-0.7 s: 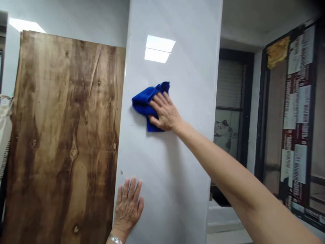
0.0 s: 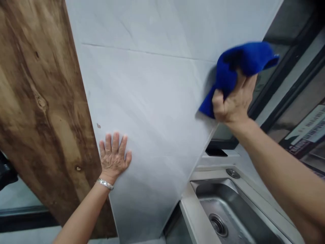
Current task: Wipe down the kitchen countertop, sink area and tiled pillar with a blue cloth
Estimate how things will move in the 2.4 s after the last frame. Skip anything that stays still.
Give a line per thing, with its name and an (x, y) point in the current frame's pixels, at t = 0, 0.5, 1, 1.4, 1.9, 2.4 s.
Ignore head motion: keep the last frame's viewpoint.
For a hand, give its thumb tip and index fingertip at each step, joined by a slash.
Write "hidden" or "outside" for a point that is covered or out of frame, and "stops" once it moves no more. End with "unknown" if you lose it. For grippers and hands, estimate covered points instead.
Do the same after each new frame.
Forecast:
blue cloth: (238, 71) (175, 176) (136, 215) (136, 204) (172, 170) hidden
right hand: (213, 91)/(238, 63) (171, 187)/(172, 183) (136, 225)/(126, 227) (130, 216)/(116, 220) (172, 179)/(167, 175) unknown

